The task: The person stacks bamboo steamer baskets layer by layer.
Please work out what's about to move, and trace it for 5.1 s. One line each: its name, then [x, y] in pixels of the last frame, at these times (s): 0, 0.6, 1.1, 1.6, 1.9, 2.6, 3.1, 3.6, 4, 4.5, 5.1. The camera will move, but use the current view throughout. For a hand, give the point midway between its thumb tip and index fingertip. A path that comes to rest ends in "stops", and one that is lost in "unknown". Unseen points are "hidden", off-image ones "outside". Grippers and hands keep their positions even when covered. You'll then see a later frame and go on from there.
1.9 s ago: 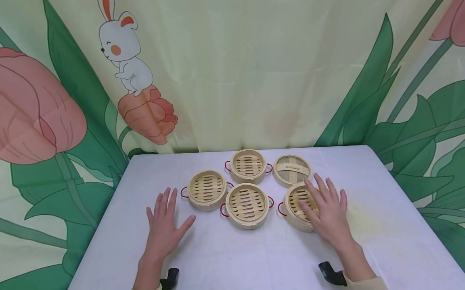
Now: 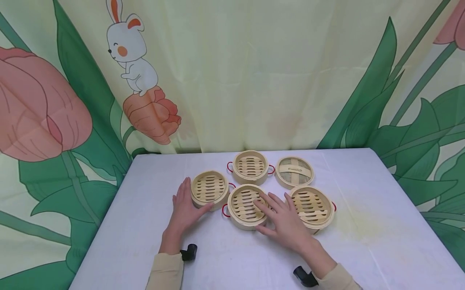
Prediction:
bamboo steamer basket with red handles: [248, 205] [248, 205] [247, 206] [247, 204] [247, 198] [238, 183] [228, 176] [218, 176] [210, 177] [206, 179] [206, 181]
right hand: [257, 215] [259, 222] [260, 225] [259, 223] [258, 219] [245, 203] [234, 196] [225, 195] [217, 194] [212, 195] [211, 196]

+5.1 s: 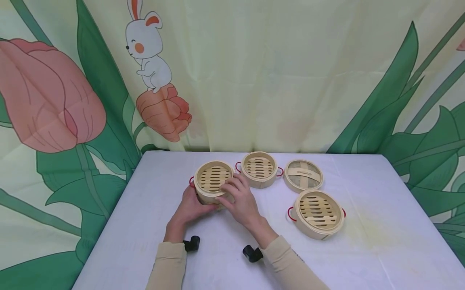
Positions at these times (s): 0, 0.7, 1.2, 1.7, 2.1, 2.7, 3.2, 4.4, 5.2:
left hand: [212, 192] [212, 192] [201, 189] [201, 184] [206, 184] stops
right hand: [220, 195] [240, 183] [251, 180] [257, 175] [261, 174] [262, 177] [265, 181] [264, 180] [263, 173]

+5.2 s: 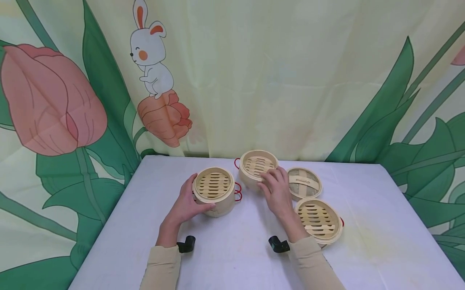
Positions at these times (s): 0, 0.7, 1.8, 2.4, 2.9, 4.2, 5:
bamboo steamer basket with red handles: [259, 168] [259, 161] [247, 161] [239, 162] [228, 166] [211, 176] [211, 177]
right hand: [262, 180] [261, 175] [249, 176] [241, 178] [232, 180] [213, 190] [211, 193]

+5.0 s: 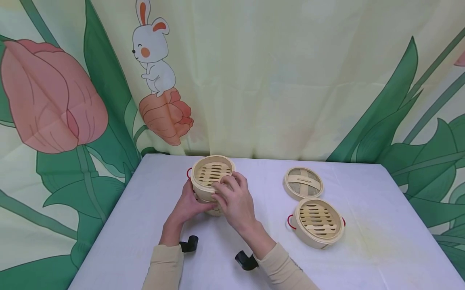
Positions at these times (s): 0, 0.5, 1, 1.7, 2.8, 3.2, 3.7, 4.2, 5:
left hand: [211, 188] [211, 187] [211, 188] [210, 187] [209, 189] [203, 185] [198, 178] [205, 177] [206, 177]
right hand: [214, 192] [215, 191] [214, 191] [213, 192] [287, 172] [299, 175] [315, 187] [320, 196] [331, 210]

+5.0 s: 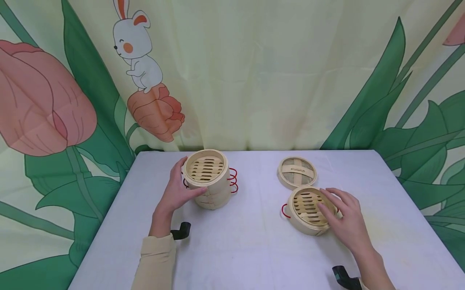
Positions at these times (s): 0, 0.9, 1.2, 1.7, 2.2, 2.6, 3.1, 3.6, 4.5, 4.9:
bamboo steamer basket with red handles: [311, 209] [311, 209] [311, 209] [311, 209] [310, 208] [308, 206] [308, 204] [302, 196] [287, 173] [277, 163]
right hand: [323, 198] [321, 220] [321, 222] [321, 226] [323, 229] [321, 228] [319, 226] [311, 219] [293, 194] [280, 185]

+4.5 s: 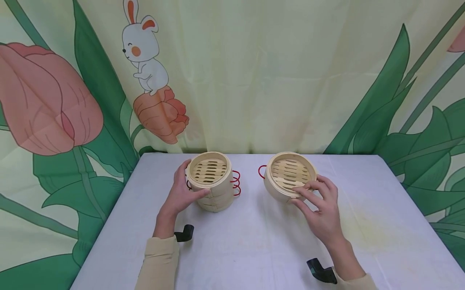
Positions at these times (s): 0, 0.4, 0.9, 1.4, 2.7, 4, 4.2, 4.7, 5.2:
bamboo steamer basket with red handles: [291, 176] [281, 166] [272, 160] [260, 156] [225, 150] [209, 158] stops
right hand: [296, 197] [284, 188] [274, 181] [262, 175] [226, 167] [208, 172] [206, 172] stops

